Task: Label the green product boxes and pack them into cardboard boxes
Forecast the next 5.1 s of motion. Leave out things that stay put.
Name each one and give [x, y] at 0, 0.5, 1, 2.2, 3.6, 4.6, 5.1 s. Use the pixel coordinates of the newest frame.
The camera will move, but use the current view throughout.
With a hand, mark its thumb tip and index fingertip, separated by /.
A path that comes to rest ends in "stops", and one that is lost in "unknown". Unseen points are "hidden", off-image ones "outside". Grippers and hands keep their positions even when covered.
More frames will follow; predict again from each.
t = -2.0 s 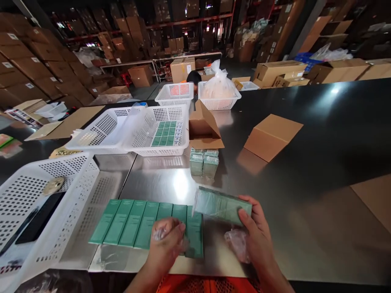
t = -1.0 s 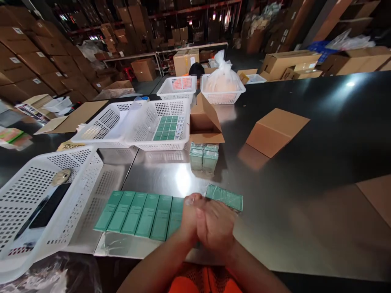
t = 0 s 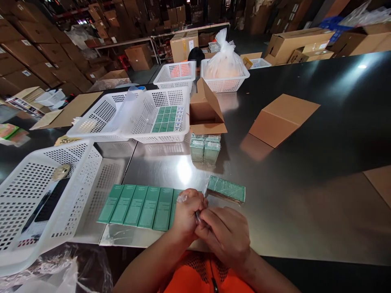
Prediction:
green product box: [227, 190] [227, 190] [222, 188] [228, 198] [240, 204] [210, 209] [207, 216]
crumpled clear plastic wrap: [195, 213] [186, 199] [171, 216] hidden [218, 212] [199, 240] [187, 257]
small clear plastic wad: hidden hidden hidden hidden [255, 212] [225, 220] [225, 227]
left hand: [203, 206]/[190, 211] [205, 206]/[190, 209] [171, 200]/[175, 212] unknown
right hand: [206, 215]/[200, 222] [203, 220]/[199, 231] [227, 196]/[230, 178] [233, 205]/[234, 206] [237, 214]/[239, 194] [210, 194]/[213, 189] [211, 199]/[213, 196]

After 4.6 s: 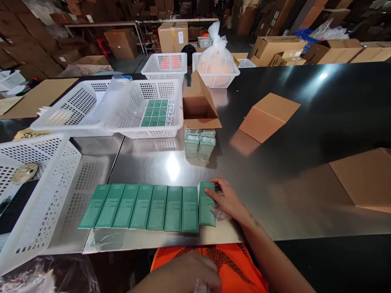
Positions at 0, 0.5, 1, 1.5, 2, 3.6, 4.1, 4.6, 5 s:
green product box: [207, 203] [205, 211] [204, 206] [205, 207] [212, 207] stops
green product box: [206, 147] [206, 147] [206, 147] [206, 147] [206, 147] [226, 190] [254, 210] [256, 194] [225, 206]
crumpled clear plastic wrap: [195, 235] [185, 253] [181, 242] [180, 241] hidden hidden [218, 226] [200, 275] [198, 255]
small clear plastic wad: [220, 213] [220, 219] [218, 214] [219, 214] [216, 187] hidden [274, 237] [272, 210] [238, 222]
right hand: [205, 189]/[207, 184] [206, 194]/[207, 190] [203, 190]/[204, 187] [204, 191]/[204, 187] [209, 174]/[214, 160] [243, 221]/[236, 191] [261, 196]/[246, 185] [255, 175]/[251, 169] [221, 191]/[224, 186]

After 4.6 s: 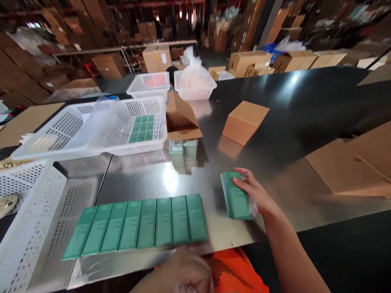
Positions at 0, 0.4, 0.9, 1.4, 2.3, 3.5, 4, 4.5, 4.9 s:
green product box: [237, 195] [213, 213] stops
green product box: [191, 149] [191, 149] [191, 149] [191, 149] [198, 163] [212, 199] [237, 216] [229, 214] [230, 219]
crumpled clear plastic wrap: [185, 287] [187, 268] [189, 253] [188, 252] [173, 240] [216, 246] [222, 266] [200, 267] [172, 262]
small clear plastic wad: [254, 209] [228, 227] [228, 226] [225, 224] hidden hidden [256, 237] hidden hidden
right hand: [234, 178]/[234, 173] [209, 198]/[212, 192] [208, 203]/[212, 196] [206, 201]/[209, 195] [205, 162]/[199, 154] [232, 220]/[237, 222] [253, 197]/[241, 189] [224, 193]/[221, 191] [198, 170]/[199, 156]

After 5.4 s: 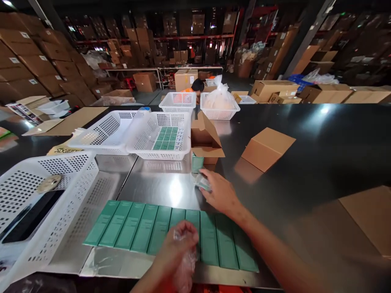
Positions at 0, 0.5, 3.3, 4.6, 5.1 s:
green product box: [203, 182] [214, 232] [255, 241] [262, 241] [262, 241]
green product box: [197, 164] [197, 164] [197, 164] [205, 228] [250, 249]
crumpled clear plastic wrap: [185, 262] [202, 253] hidden [187, 249] outside
left hand: [199, 233]/[194, 234] [216, 223]/[210, 212] outside [192, 210]/[197, 205] [250, 273]/[249, 281]
right hand: [206, 187]/[203, 173] [208, 266]/[218, 215] [251, 281]/[242, 217] [202, 270]/[207, 220] [263, 235]/[257, 239]

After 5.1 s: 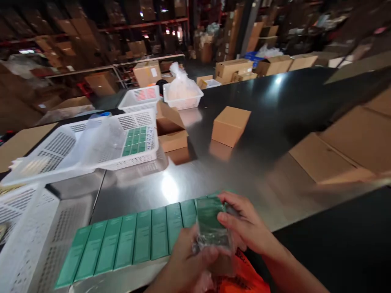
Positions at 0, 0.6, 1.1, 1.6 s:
green product box: [213, 224] [251, 210] [249, 206] [249, 207]
crumpled clear plastic wrap: [205, 281] [249, 251] outside outside
small clear plastic wad: hidden [272, 239] [267, 230] [263, 223]
left hand: [216, 244]/[222, 249] [242, 270]/[243, 277] outside outside
right hand: [222, 207]/[222, 211] [267, 187]/[252, 191] [247, 193]/[242, 184] [254, 188]/[252, 181]

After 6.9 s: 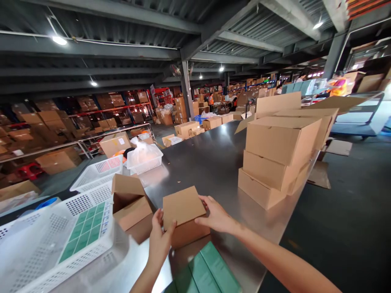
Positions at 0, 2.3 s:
left hand: [171, 215]/[160, 207] [164, 229]/[160, 218]
right hand: [197, 222]/[195, 198] [187, 179]/[181, 177]

